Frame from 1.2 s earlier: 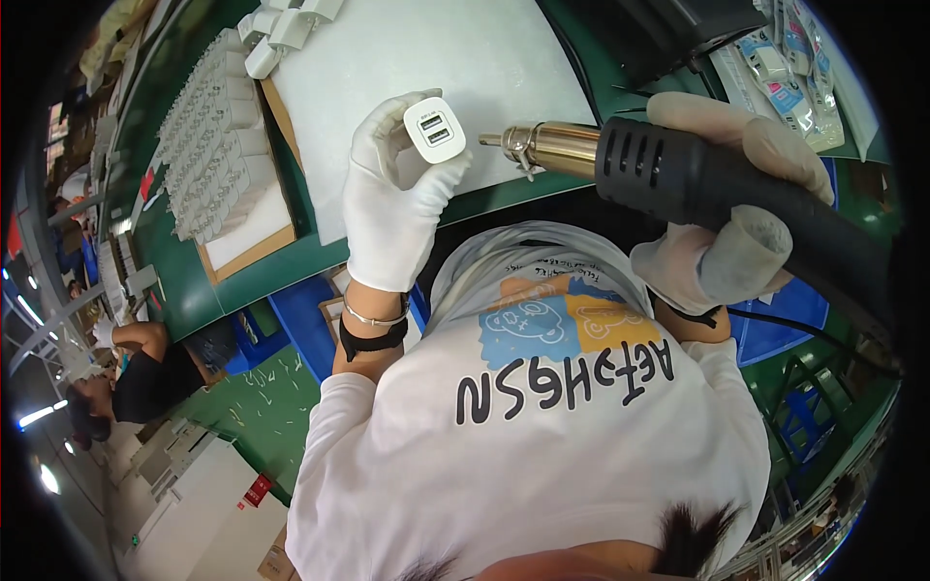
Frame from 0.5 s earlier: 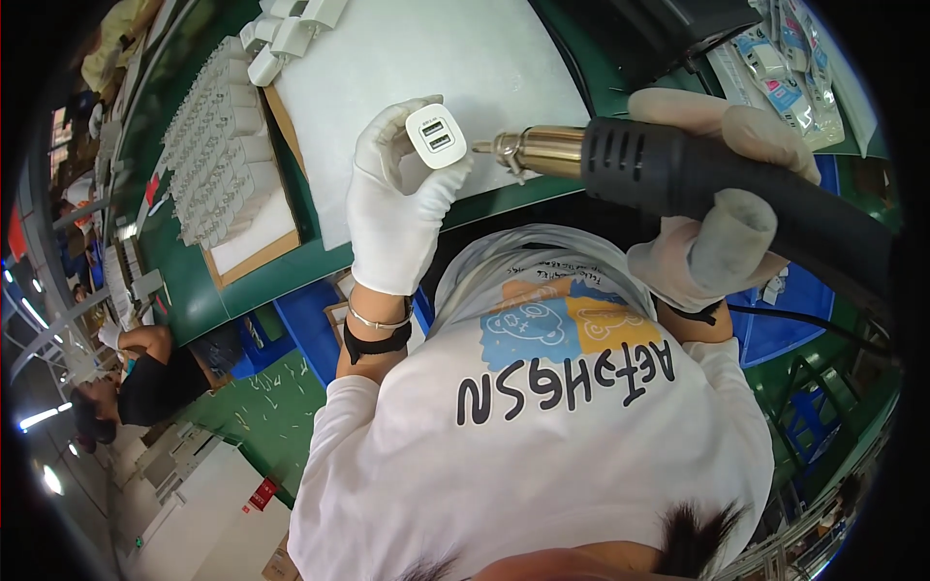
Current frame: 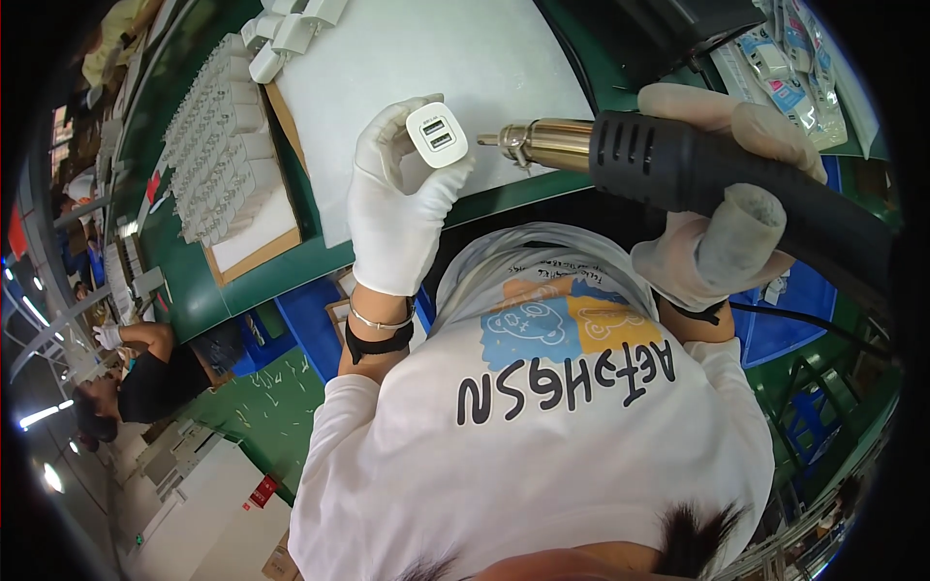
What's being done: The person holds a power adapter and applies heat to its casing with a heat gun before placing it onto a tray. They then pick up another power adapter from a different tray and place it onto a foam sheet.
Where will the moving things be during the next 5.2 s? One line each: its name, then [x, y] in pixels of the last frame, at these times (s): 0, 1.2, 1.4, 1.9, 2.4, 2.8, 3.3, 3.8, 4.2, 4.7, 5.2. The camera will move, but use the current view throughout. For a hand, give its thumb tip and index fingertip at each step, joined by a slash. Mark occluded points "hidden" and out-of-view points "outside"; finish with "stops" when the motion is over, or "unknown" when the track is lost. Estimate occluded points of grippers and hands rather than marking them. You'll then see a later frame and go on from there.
black heat gun with metal nozzle: [680, 166] [671, 162] [674, 160] [685, 145] [668, 129] [624, 98] [716, 120] [717, 152] [722, 160] [726, 173] [641, 189]
white USB power adapter: [436, 135] [433, 134] [431, 135] [440, 139] [447, 139] [451, 136] [434, 128] [401, 120] [416, 126] [405, 134] [407, 145]
left hand: [472, 165]/[422, 105] [467, 163]/[419, 106] [466, 163]/[417, 105] [480, 169]/[429, 106] [482, 171]/[437, 106] [483, 170]/[437, 105] [472, 158]/[417, 95] [372, 142]/[402, 92] [348, 129]/[441, 98] [443, 157]/[354, 103] [437, 173]/[340, 119]
right hand: [740, 229]/[721, 111] [750, 217]/[725, 102] [747, 203]/[724, 98] [744, 165]/[721, 77] [746, 144]/[719, 70] [720, 115]/[686, 36] [784, 148]/[745, 81] [794, 193]/[760, 106] [806, 214]/[754, 115] [810, 234]/[791, 135] [754, 284]/[717, 139]

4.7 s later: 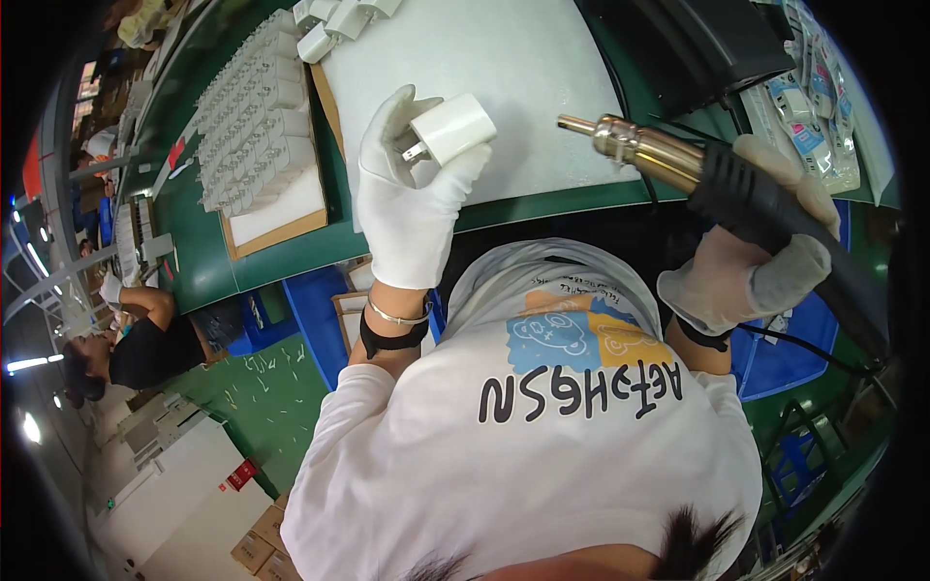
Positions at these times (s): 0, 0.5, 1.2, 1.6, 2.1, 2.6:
black heat gun with metal nozzle: [748, 200] [677, 203] [715, 151] [731, 149] [725, 162] [733, 153]
white USB power adapter: [452, 129] [452, 140] [235, 215] [223, 213] hidden hidden
white USB power adapter: [347, 19] [347, 19] [347, 19] [347, 19] [346, 4] [402, 84]
left hand: [489, 156]/[408, 91] [480, 170]/[392, 104] [238, 225]/[219, 211] [217, 210]/[184, 199] [354, 24]/[337, 13] [408, 97]/[391, 66]
right hand: [818, 260]/[808, 172] [770, 295]/[746, 167] [789, 182]/[741, 125] [769, 179]/[762, 128] [751, 208]/[761, 152] [771, 208]/[768, 147]

